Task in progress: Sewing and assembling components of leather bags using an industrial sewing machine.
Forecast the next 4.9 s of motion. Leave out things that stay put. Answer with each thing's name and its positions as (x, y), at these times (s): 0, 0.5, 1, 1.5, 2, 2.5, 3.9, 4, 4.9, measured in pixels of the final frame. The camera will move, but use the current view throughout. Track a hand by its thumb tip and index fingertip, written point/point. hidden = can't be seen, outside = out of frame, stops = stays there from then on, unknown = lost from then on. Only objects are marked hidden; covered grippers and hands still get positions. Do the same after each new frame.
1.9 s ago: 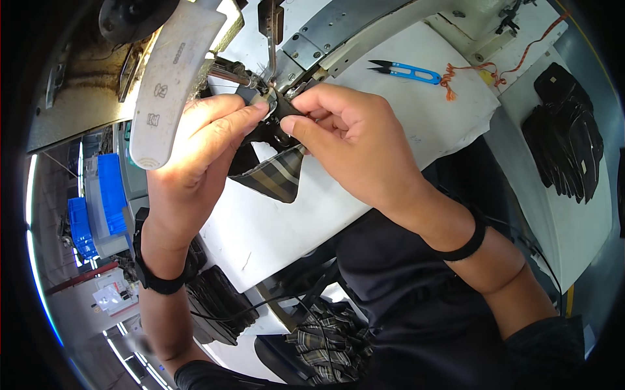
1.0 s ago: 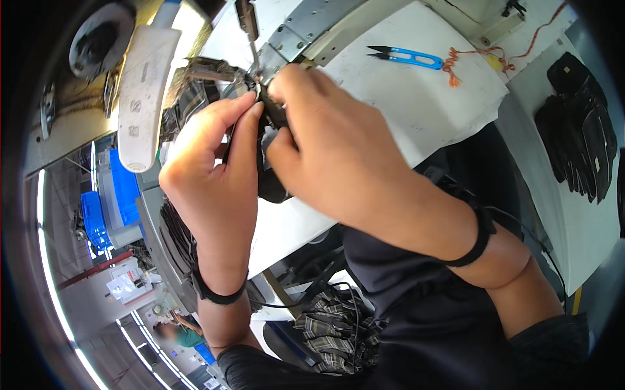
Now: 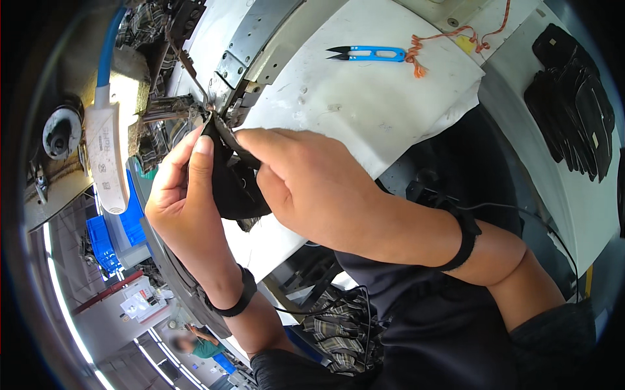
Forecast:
plaid bag body with dark lining: (234, 175) (238, 170) (244, 154) (214, 142) (215, 144) (223, 154) (264, 195) (266, 194) (232, 162)
left hand: (204, 141)/(200, 128) (218, 149)/(209, 133) (224, 145)/(216, 128) (239, 151)/(225, 130) (247, 163)/(235, 145) (220, 141)/(211, 127) (214, 150)/(210, 132) (216, 150)/(212, 132) (246, 176)/(235, 151)
right hand: (263, 169)/(246, 137) (263, 176)/(248, 146) (266, 162)/(247, 142) (270, 154)/(254, 140) (262, 164)/(260, 149) (240, 134)/(243, 130) (252, 143)/(254, 128) (253, 144)/(255, 129) (234, 158)/(249, 137)

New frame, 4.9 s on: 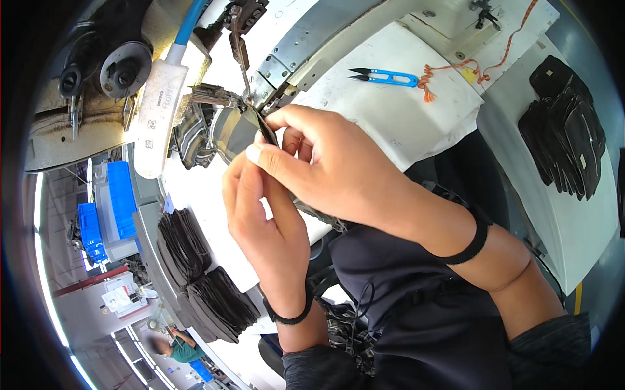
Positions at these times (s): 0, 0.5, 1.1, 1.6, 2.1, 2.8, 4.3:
plaid bag body with dark lining: (259, 156) (268, 189) (262, 174) (245, 164) (236, 147) (243, 200) (299, 212)
blue thread snips: (386, 76) (386, 76) (386, 76) (386, 76) (378, 77) (287, 159) (391, 68)
left hand: (270, 171)/(263, 146) (254, 220)/(213, 193) (247, 207)/(218, 178) (221, 177)/(198, 152) (207, 155)/(191, 134) (230, 223)/(208, 205) (270, 228)/(260, 200)
right hand: (263, 151)/(275, 136) (286, 168)/(300, 180) (295, 164)/(307, 183) (267, 130)/(274, 149) (385, 87)/(375, 69) (281, 169)/(290, 168) (375, 226)/(370, 221)

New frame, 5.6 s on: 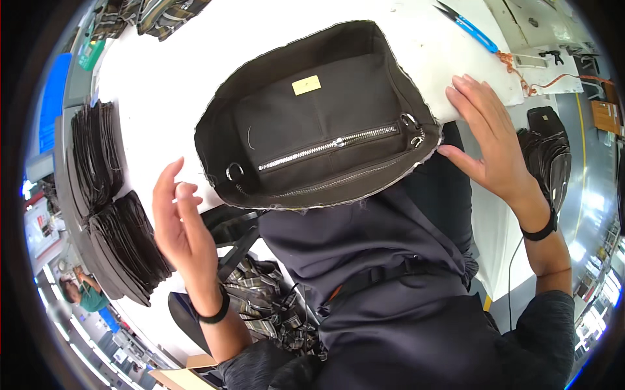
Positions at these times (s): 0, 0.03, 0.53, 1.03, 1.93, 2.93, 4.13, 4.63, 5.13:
plaid panel with labels: hidden hidden hidden hidden (90, 282) (365, 228) (455, 124) stops
left hand: (186, 187)/(177, 161) (188, 185)/(182, 162) (173, 184)/(193, 184) (182, 180)/(197, 183) (106, 266)/(99, 262) (296, 301)/(302, 298) (111, 274)/(103, 261) (117, 269)/(103, 253) (109, 279)/(99, 265)
right hand: (448, 144)/(452, 91) (446, 144)/(451, 92) (463, 132)/(460, 129) (456, 121)/(455, 119) (470, 127)/(466, 119) (403, 256)/(385, 247) (480, 68)/(468, 82) stops

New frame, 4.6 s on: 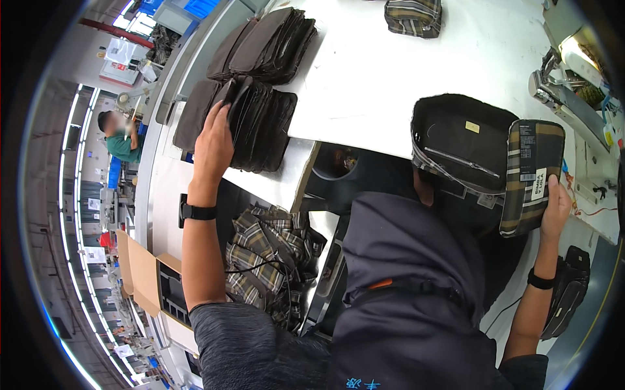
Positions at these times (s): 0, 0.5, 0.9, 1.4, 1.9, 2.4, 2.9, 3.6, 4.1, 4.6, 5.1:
left hand: (226, 124)/(227, 103) (209, 124)/(213, 106) (239, 128)/(230, 102) (216, 126)/(220, 100) (212, 123)/(218, 98) (216, 125)/(220, 100) (205, 122)/(208, 98) (221, 119)/(223, 99) (206, 119)/(208, 99) (221, 117)/(215, 102) (218, 121)/(219, 97)

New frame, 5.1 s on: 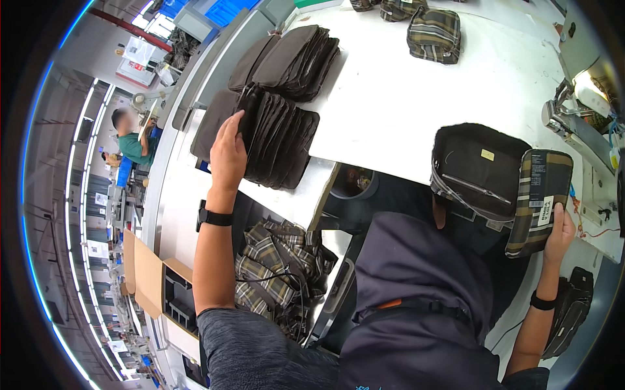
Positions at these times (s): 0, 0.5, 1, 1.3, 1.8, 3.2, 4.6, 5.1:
plaid panel with labels: (541, 201) (541, 201) (541, 200) (541, 200) (539, 200) (538, 202) (538, 201) (524, 198)
bunch of dark fabric panels: (249, 117) (253, 117) (254, 118) (251, 119) (260, 121) (229, 130) (257, 130) (257, 130)
left hand: (240, 134)/(243, 111) (251, 128)/(244, 115) (243, 134)/(243, 110) (243, 132)/(234, 103) (253, 128)/(240, 100) (199, 124)/(208, 112) (198, 146)/(198, 157) (200, 162)/(206, 137)
right hand: (559, 207)/(549, 212) (558, 208)/(549, 213) (559, 207)/(549, 210) (558, 207)/(549, 211) (556, 206)/(548, 210) (557, 204)/(549, 210) (556, 206)/(548, 208) (547, 208)/(544, 225)

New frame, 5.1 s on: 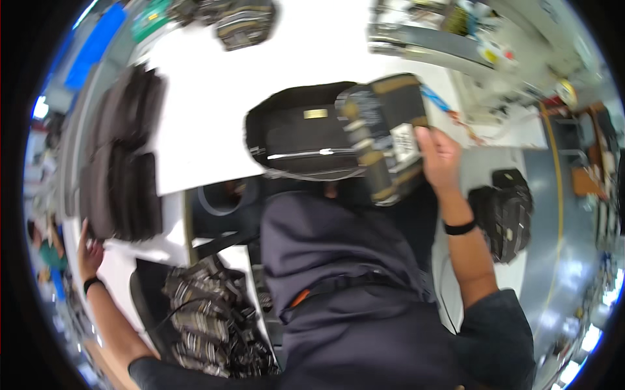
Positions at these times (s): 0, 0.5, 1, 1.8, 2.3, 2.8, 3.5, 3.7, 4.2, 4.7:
plaid panel with labels: (387, 136) (405, 132) (403, 133) (396, 135) (395, 135) (402, 136) (415, 140) stops
dark fabric panel: (88, 195) (88, 200) (57, 201) (102, 193) (103, 193) (106, 184) (112, 196) (112, 196) hidden hidden
dark fabric panel: (94, 128) (94, 128) (94, 128) (94, 128) (94, 128) (94, 128) (90, 113) hidden (97, 197) (97, 199)
left hand: (96, 244)/(89, 217) (86, 218)/(91, 229) (45, 220)/(47, 218) (88, 215)/(95, 210) (93, 212)/(77, 224) (111, 191)/(91, 164) (82, 133)/(83, 133) unknown
right hand: (419, 135)/(425, 152) (429, 129)/(421, 133) (428, 130)/(420, 135) (424, 132)/(417, 137) (421, 129)/(416, 136) (426, 131)/(427, 145) (432, 133)/(439, 150) (434, 132)/(441, 151) (434, 129)/(433, 143) (434, 129)/(433, 146)

